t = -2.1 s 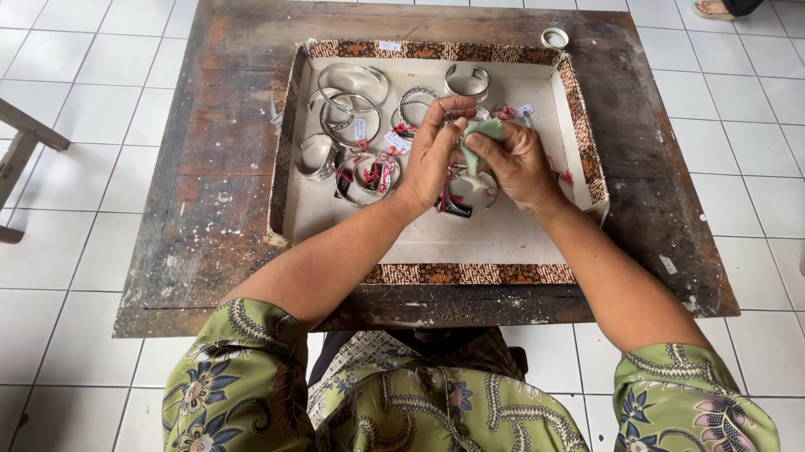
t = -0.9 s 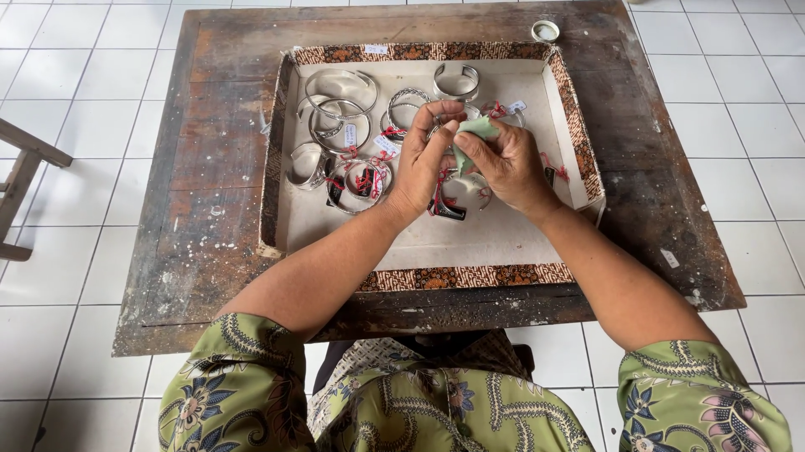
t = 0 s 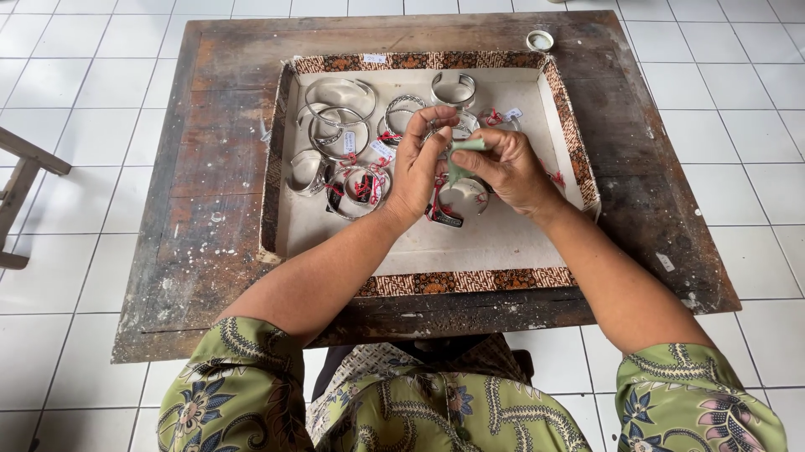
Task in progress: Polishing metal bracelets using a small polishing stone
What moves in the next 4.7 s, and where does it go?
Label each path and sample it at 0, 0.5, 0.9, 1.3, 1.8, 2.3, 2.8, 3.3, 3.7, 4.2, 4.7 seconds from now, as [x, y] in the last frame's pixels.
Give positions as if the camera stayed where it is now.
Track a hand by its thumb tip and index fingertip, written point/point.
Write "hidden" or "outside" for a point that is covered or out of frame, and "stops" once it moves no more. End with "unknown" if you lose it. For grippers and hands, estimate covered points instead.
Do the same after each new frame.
small green polishing pad: [464, 153] [467, 149] [468, 162] [467, 155] [469, 159] [474, 147] [476, 149] [468, 162] [476, 147] [470, 147] [456, 136]
left hand: [443, 129]/[450, 110] [446, 135]/[453, 121] [439, 129]/[446, 120] [444, 137]/[452, 124] [443, 132]/[450, 119] [440, 129]/[447, 115] [443, 120]/[448, 108] [434, 122]/[446, 115] [430, 110]/[440, 101] stops
right hand: [450, 156]/[455, 161] [449, 148]/[446, 153] [454, 161]/[455, 163] [451, 154]/[451, 155] [456, 155]/[459, 159] [462, 153]/[461, 137] [460, 153]/[461, 150] [451, 162]/[460, 139] [466, 144]/[475, 130] [454, 144]/[460, 134] [450, 150]/[451, 145]

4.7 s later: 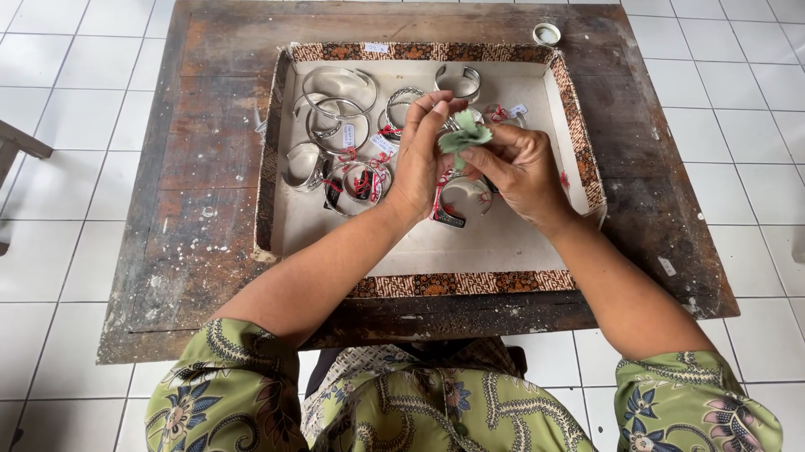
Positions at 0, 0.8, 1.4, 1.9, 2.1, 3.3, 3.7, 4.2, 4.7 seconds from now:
small green polishing pad: [464, 134] [470, 132] [532, 89] [495, 102] [505, 103] [522, 96] [560, 75] [579, 80] [584, 79]
silver multi-strand open cuff: [452, 123] [458, 119] [502, 128] [513, 104] [522, 114] [531, 123] [552, 106] [565, 112] [573, 111]
left hand: [441, 108]/[448, 94] [452, 115]/[451, 99] [481, 127]/[494, 109] [507, 148]/[511, 135] [515, 161]/[518, 148] [518, 169]/[522, 159] [475, 135]/[486, 125] [486, 121]/[492, 108] [513, 125]/[501, 130]
right hand: [457, 149]/[458, 143] [464, 138]/[463, 143] [530, 90]/[527, 75] [504, 110]/[487, 107] [505, 112]/[494, 105] [510, 99]/[510, 92] [556, 75]/[551, 82] [574, 84]/[578, 71] [577, 83]/[583, 70]

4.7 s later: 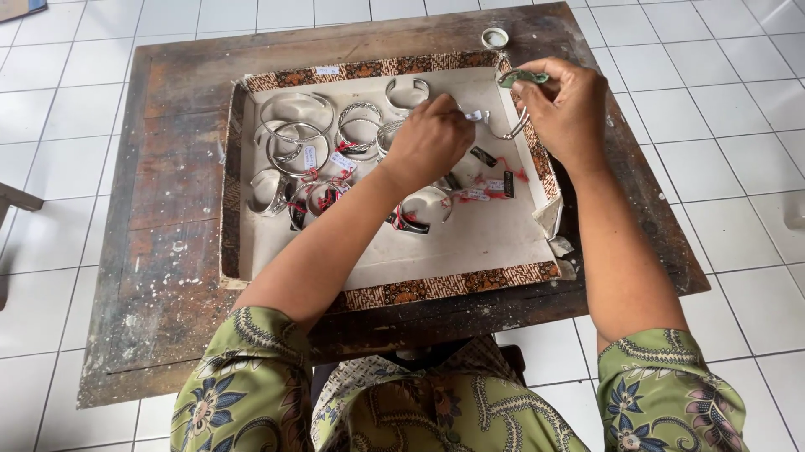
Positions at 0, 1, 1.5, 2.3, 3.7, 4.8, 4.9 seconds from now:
small green polishing pad: [522, 79] [416, 96] [380, 110] [374, 128] [409, 124] [386, 135] [390, 130]
silver multi-strand open cuff: [512, 110] [423, 196] stops
thin silver bangle with white tag: [458, 123] [337, 100] [345, 104] [334, 132] [383, 153] [375, 166] [378, 162]
left hand: [467, 129]/[457, 135] [359, 123]/[351, 115] [377, 137]/[372, 122] [389, 154]/[386, 155] [401, 162]/[408, 166] [400, 163]/[406, 173] [402, 167]/[407, 176]
right hand: [516, 83]/[519, 71] [422, 108]/[412, 98] [384, 105]/[385, 94] [367, 130]/[369, 115] [424, 124]/[409, 112] [389, 176]/[376, 137] [391, 171]/[379, 132]

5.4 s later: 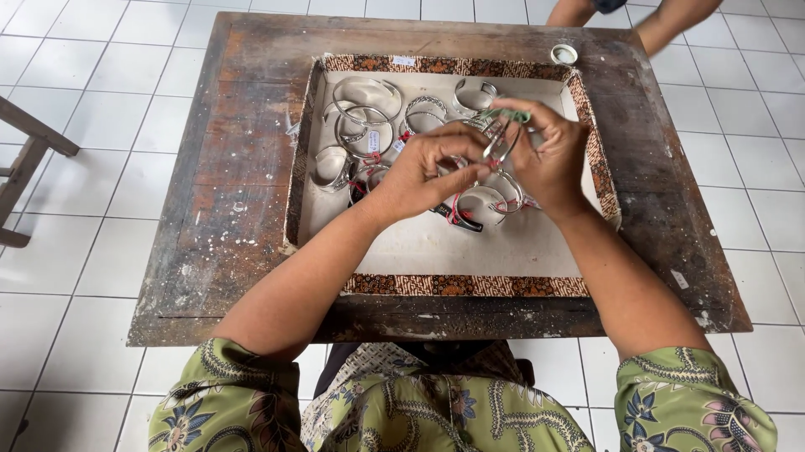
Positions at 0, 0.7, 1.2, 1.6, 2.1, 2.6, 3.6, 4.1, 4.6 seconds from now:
small green polishing pad: [511, 116] [481, 135] [507, 123] [522, 115] [485, 127] [501, 133] [509, 120] [495, 123] [485, 139]
thin silver bangle with white tag: [499, 141] [480, 156] [495, 147] [490, 131] [485, 150] [502, 151] [497, 138] [484, 141] [444, 111]
left hand: [492, 170]/[490, 170] [489, 157]/[495, 156] [489, 177]/[491, 174] [480, 158]/[477, 141] [493, 167]/[493, 177] [501, 192]/[501, 193] [495, 170]/[490, 186] [482, 156]/[488, 180] [418, 92]/[434, 114]
right hand: [508, 117]/[494, 105] [492, 141]/[470, 132] [507, 124]/[492, 111] [520, 114]/[507, 97] [481, 154]/[472, 128] [485, 132]/[476, 130] [501, 120]/[488, 111] [501, 129]/[490, 111] [484, 140]/[472, 126]

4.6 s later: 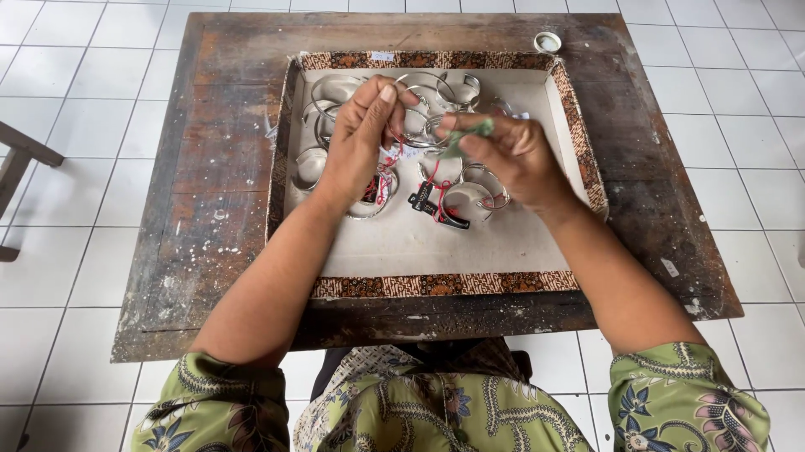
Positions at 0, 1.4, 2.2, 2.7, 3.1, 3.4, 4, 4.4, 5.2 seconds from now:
small green polishing pad: [465, 134] [474, 124] [469, 124] [476, 144] [470, 123] [490, 114] [475, 123] [486, 105] [485, 98]
thin silver bangle with white tag: [421, 108] [477, 139] [482, 142] [466, 140] [481, 136] [466, 131] [479, 142] [467, 126] [486, 128]
left hand: [392, 90]/[411, 112] [482, 168]/[481, 186] [483, 176]/[479, 185] [465, 146]/[472, 167] [471, 162]/[469, 177] [456, 145]/[463, 171] [472, 172]/[457, 185] [455, 151]/[455, 176] [476, 159]/[466, 182]
right hand: [464, 136]/[451, 122] [464, 125]/[458, 129] [467, 121]/[466, 113] [480, 125]/[467, 115] [465, 120]/[469, 112] [504, 111]/[487, 101] [471, 121]/[472, 111] [487, 121]/[482, 101] [497, 110]/[491, 98]

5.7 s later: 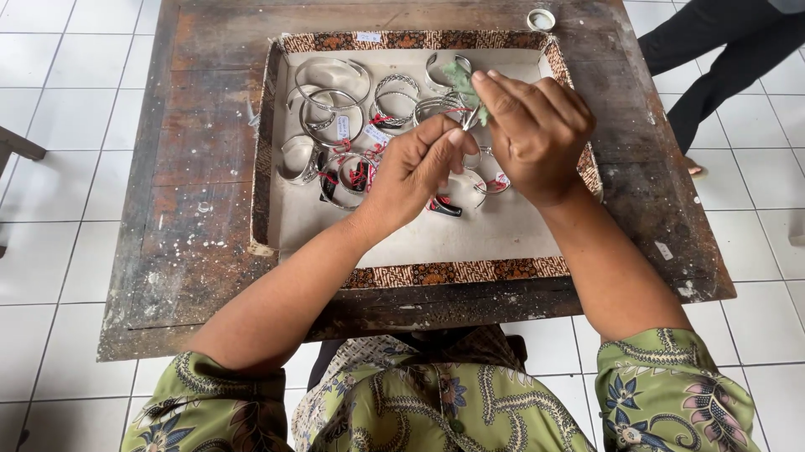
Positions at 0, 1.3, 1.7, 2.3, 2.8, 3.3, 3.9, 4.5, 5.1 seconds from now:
small green polishing pad: [464, 89] [466, 81] [466, 86] [417, 140] [455, 109] [425, 128] [429, 120] [447, 108] [436, 119]
thin silver bangle with white tag: [468, 116] [478, 115] [473, 126] [464, 158] [451, 143] [458, 152] [446, 137] [439, 134] [473, 155]
left hand: [459, 136]/[469, 159] [462, 148]/[464, 162] [476, 160]/[465, 169] [451, 192]/[459, 186] [440, 183]/[450, 200] [446, 197]/[448, 191] [440, 177]/[440, 189] [437, 160]/[445, 185] [445, 196]/[446, 195]
right hand: [501, 92]/[477, 75] [480, 93]/[484, 98] [488, 95]/[488, 83] [433, 139]/[433, 141] [485, 117]/[471, 105] [441, 135]/[450, 150] [443, 128]/[450, 134] [460, 115]/[460, 114] [447, 130]/[450, 121]

